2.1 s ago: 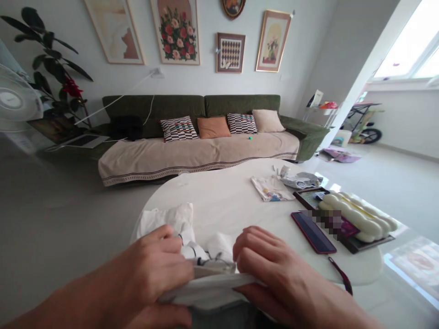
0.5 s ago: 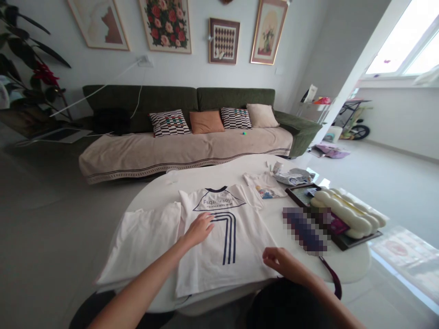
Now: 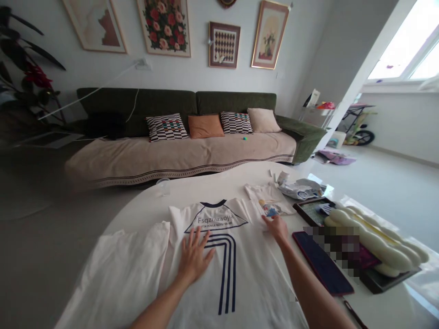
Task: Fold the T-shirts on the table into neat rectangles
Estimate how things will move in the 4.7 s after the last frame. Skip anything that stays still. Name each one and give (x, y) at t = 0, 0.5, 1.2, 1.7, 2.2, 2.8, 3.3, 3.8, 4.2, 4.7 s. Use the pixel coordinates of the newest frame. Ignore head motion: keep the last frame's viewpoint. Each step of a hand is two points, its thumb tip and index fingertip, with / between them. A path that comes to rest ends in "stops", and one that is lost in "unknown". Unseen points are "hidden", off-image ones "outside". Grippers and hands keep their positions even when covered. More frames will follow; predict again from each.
white number 7 T-shirt with navy collar: (226, 265) (222, 263) (229, 252) (229, 253) (228, 258) (227, 261) (227, 264) (229, 263) (245, 261) (246, 264)
left hand: (212, 249)/(208, 231) (212, 249)/(208, 230) (220, 245)/(214, 226) (184, 209)/(182, 204) unknown
right hand: (266, 216)/(269, 219) (262, 215)/(263, 207) (236, 216)/(240, 205) (211, 232)/(214, 218) (196, 247)/(198, 230) (173, 310)/(183, 271) outside outside (228, 316)/(221, 302) (222, 328)/(219, 301)

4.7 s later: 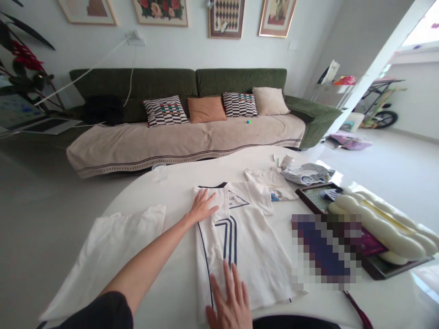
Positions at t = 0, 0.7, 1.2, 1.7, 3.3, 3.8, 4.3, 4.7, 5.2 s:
white number 7 T-shirt with navy collar: (240, 249) (240, 251) (226, 253) (224, 252) (217, 250) (218, 255) (211, 288) (220, 241) (218, 236)
left hand: (217, 206)/(216, 193) (278, 218)/(274, 210) (221, 200)/(223, 200) (211, 202)/(210, 187) outside/(217, 286) outside/(222, 320) outside (205, 217)/(208, 212) (202, 207)/(204, 197)
right hand: (213, 307)/(210, 282) (287, 267)/(290, 263) (258, 304)/(243, 283) (251, 315)/(233, 283) (228, 287)/(226, 262) unknown

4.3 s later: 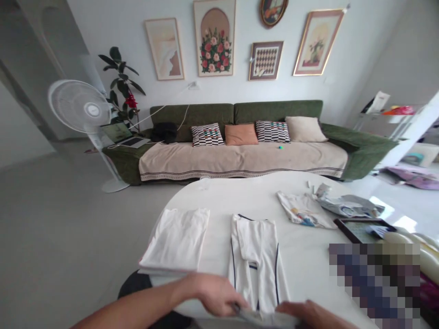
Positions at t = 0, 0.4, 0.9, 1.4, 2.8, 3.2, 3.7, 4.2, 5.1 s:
white number 7 T-shirt with navy collar: (256, 270) (258, 244) (255, 238) (253, 244) (239, 277) (262, 268) (267, 270) (265, 267) (266, 285)
left hand: (233, 310)/(251, 311) (245, 223)/(246, 220) (242, 215)/(243, 208) (252, 240)/(250, 226) (223, 238)/(228, 228) (235, 246)/(234, 236) (242, 245)/(240, 232) unknown

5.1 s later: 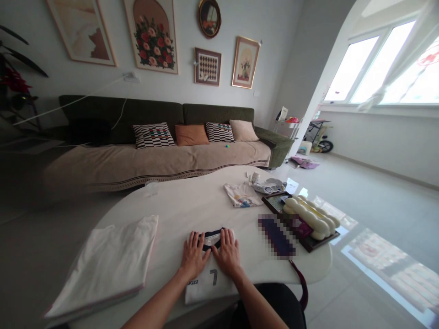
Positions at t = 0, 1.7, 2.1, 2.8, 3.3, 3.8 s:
white number 7 T-shirt with navy collar: (211, 270) (241, 198) (242, 185) (220, 199) (210, 194) (210, 194)
white T-shirt with pink print: (111, 265) (111, 265) (111, 265) (111, 265) (121, 259) (120, 259)
left hand: (209, 250)/(204, 235) (224, 224)/(227, 224) (235, 198)/(230, 196) (168, 280)/(166, 268) (95, 281)/(88, 273) (95, 245)/(103, 234)

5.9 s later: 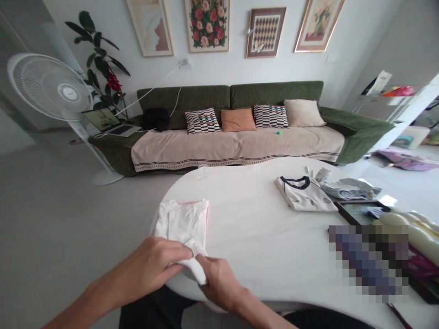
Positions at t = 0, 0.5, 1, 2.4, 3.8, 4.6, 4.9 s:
white T-shirt with pink print: (184, 236) (206, 228) (238, 145) (262, 238) (261, 238) (253, 242) (251, 241)
left hand: (185, 265)/(188, 271) (121, 209)/(119, 208) (153, 110)/(153, 110) (243, 231)/(239, 214) unknown
right hand: (203, 289)/(195, 268) (309, 213)/(300, 200) unknown

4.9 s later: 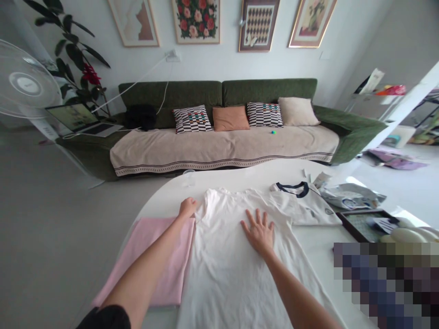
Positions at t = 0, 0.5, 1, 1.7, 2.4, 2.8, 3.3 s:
white T-shirt with pink print: (244, 263) (242, 262) (243, 262) (242, 264) (244, 246) (245, 244) (238, 246)
left hand: (198, 203)/(199, 202) (211, 199)/(211, 191) (194, 205)/(188, 195) (227, 226)/(222, 210) (220, 222)/(221, 208) stops
right hand: (243, 223)/(249, 211) (243, 222)/(249, 211) (243, 222)/(248, 211) (243, 223)/(250, 210) (263, 193)/(261, 196) (268, 189)/(268, 189) (238, 224)/(243, 211)

